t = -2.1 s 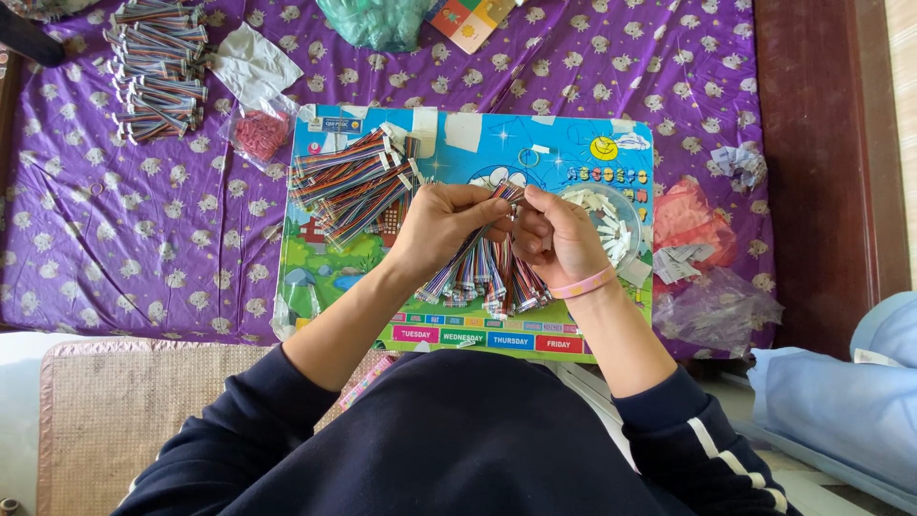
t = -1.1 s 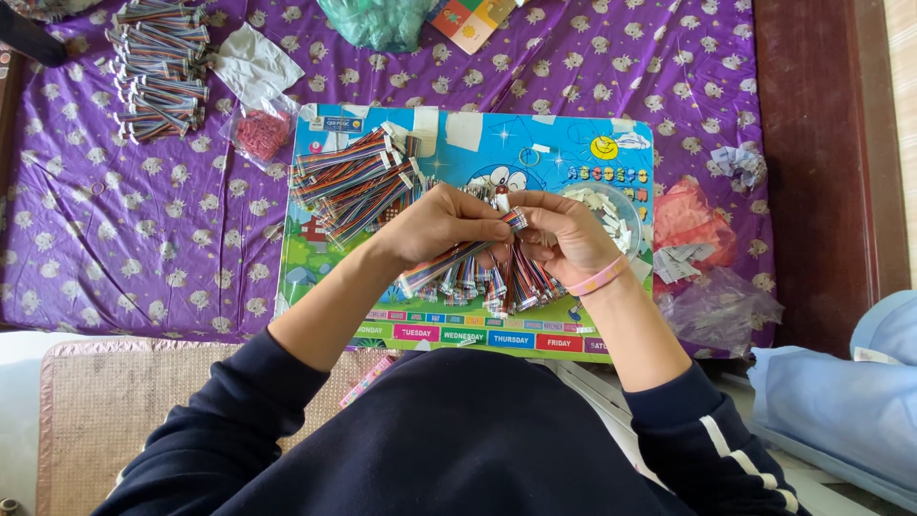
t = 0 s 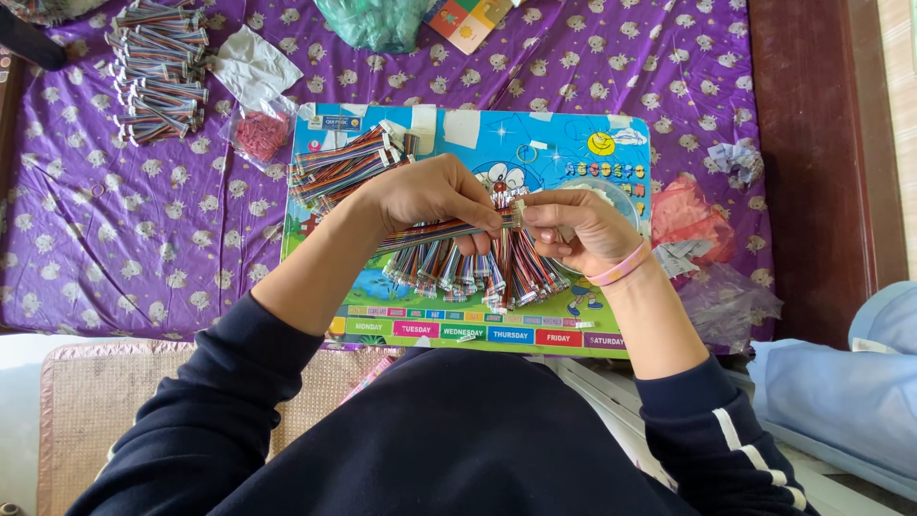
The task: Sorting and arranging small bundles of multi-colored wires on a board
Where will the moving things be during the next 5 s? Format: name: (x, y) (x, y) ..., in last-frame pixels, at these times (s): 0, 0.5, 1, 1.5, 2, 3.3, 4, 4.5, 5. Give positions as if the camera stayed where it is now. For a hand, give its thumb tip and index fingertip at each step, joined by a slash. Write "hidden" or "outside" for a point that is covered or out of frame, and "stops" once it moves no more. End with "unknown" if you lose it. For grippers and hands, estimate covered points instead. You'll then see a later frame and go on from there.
left hand: (498, 229)/(501, 231) (498, 230)/(499, 230) (497, 231)/(500, 233) (498, 239)/(501, 239) (503, 235)/(500, 235) (505, 231)/(499, 243) (490, 205)/(494, 217) (504, 205)/(506, 224) (505, 205)/(503, 221)

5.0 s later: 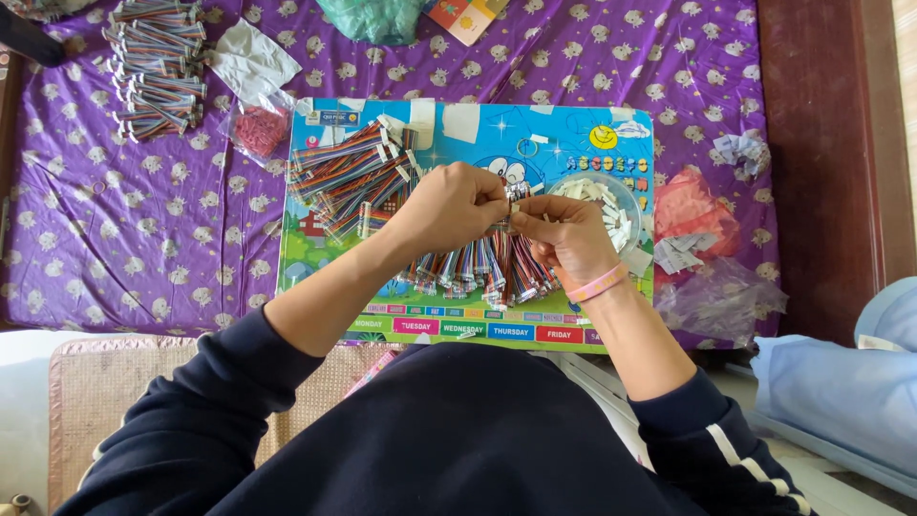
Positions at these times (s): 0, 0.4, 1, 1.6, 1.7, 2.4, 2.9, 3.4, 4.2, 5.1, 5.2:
multi-colored wire bundle: (433, 218) (437, 210) (343, 155) hidden hidden hidden hidden hidden hidden hidden hidden
multi-colored wire bundle: hidden hidden hidden (475, 231) (473, 227) (478, 161) (480, 168) (474, 187) (486, 256) (478, 251) (478, 250)
left hand: (502, 203)/(500, 219) (499, 211)/(490, 231) (420, 157)/(418, 155) (459, 227)/(459, 236) (462, 217)/(465, 226) (507, 223)/(493, 244) (510, 198)/(515, 208) (464, 117)/(479, 119) (523, 211)/(516, 218) (510, 206)/(506, 211) (511, 206)/(504, 210)
right hand: (511, 217)/(513, 212) (515, 209)/(519, 205) (561, 167)/(550, 183) (488, 237)/(490, 258) (477, 243)/(474, 259) (499, 235)/(493, 238) (494, 238)/(497, 244) (497, 259)/(494, 261) (521, 176)/(522, 199) (532, 180)/(520, 197) (533, 182)/(525, 206)

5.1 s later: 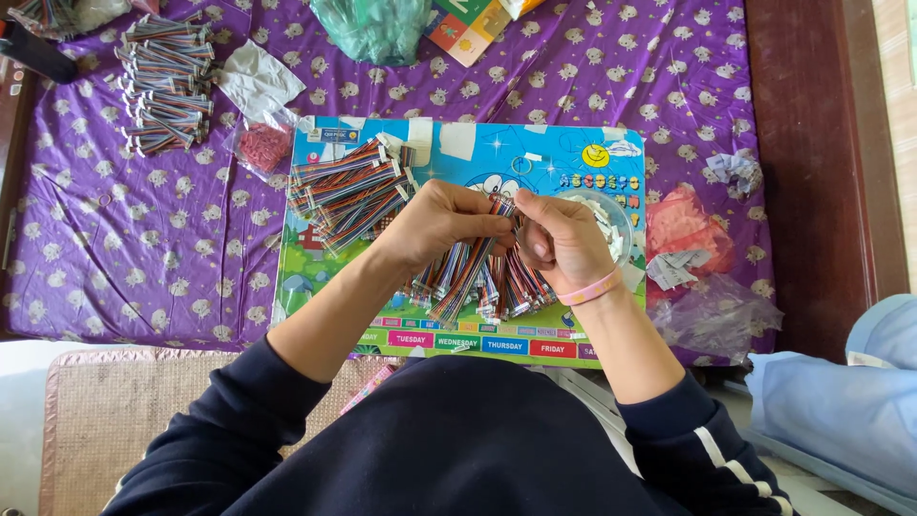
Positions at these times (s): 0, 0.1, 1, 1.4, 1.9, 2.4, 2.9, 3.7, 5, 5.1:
multi-colored wire bundle: (470, 265) (470, 265) (462, 252) (462, 273) (452, 263) (436, 257) (430, 255) (432, 255) (440, 234) (440, 234)
handful of white plastic connectors: hidden hidden (539, 231) (533, 249) hidden hidden hidden hidden hidden hidden
left hand: (501, 223)/(497, 227) (501, 223)/(495, 226) (510, 210)/(512, 219) (514, 248)/(517, 252) (503, 243)/(508, 244) (491, 248)/(494, 251) (490, 245)/(495, 249) (490, 247)/(493, 251) (499, 228)/(493, 243) (496, 219)/(488, 235)
right hand: (522, 197)/(511, 214) (522, 199)/(515, 222) (531, 185)/(510, 192) (518, 226)/(502, 215) (511, 236)/(499, 220) (517, 237)/(506, 228) (519, 232)/(505, 222) (509, 236)/(503, 226) (511, 223)/(514, 216) (509, 219)/(512, 212)

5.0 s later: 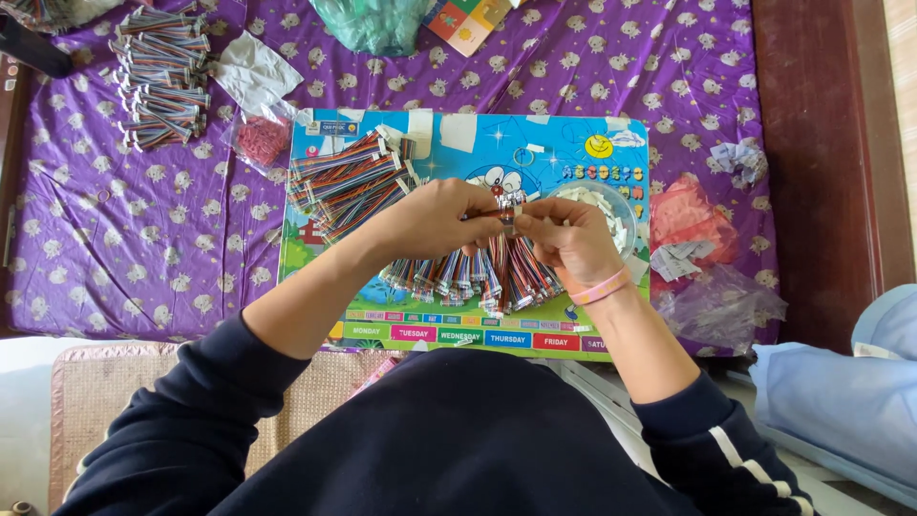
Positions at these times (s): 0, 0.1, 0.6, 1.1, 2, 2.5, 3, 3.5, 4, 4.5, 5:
multi-colored wire bundle: hidden hidden hidden hidden (487, 165) (481, 172) (481, 261) (469, 267) (465, 269) (457, 261) (454, 269)
left hand: (501, 223)/(495, 238) (498, 213)/(491, 229) (484, 225)/(486, 245) (441, 226)/(430, 224) (507, 223)/(504, 236) (506, 206)/(513, 214) (513, 200)/(515, 213) (511, 222)/(511, 229) (510, 223)/(507, 233) (509, 217)/(513, 224) (500, 246)/(502, 250)
right hand: (514, 217)/(516, 209) (512, 213)/(514, 206) (501, 227)/(503, 219) (539, 188)/(532, 204) (489, 237)/(492, 238) (501, 248)/(505, 248) (527, 203)/(513, 210) (514, 186)/(527, 227) (523, 192)/(526, 229) (519, 184)/(515, 209) (524, 230)/(509, 213)

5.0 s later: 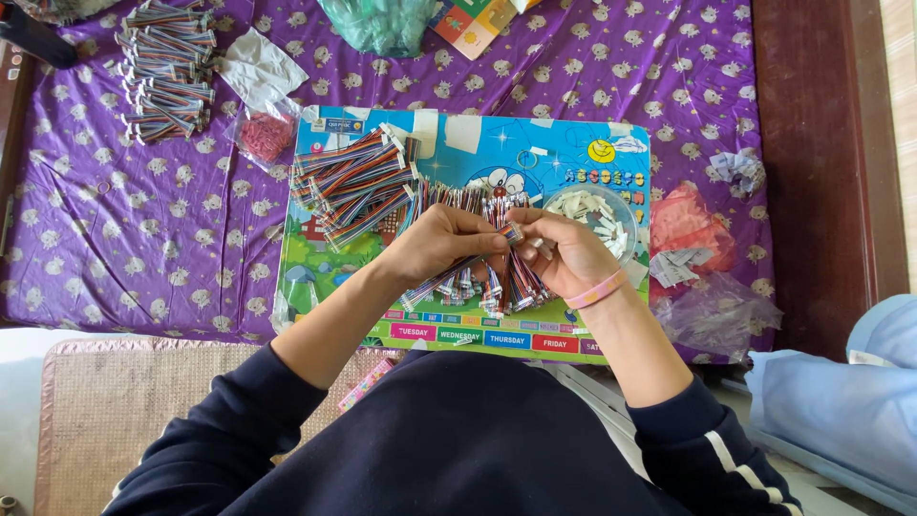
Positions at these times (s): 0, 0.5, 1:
multi-colored wire bundle: (457, 268) (450, 269) (435, 259)
left hand: (504, 245)/(507, 249) (503, 254)/(508, 258) (491, 250)/(489, 263)
right hand: (527, 232)/(513, 214) (511, 247)/(499, 244) (519, 247)/(511, 233)

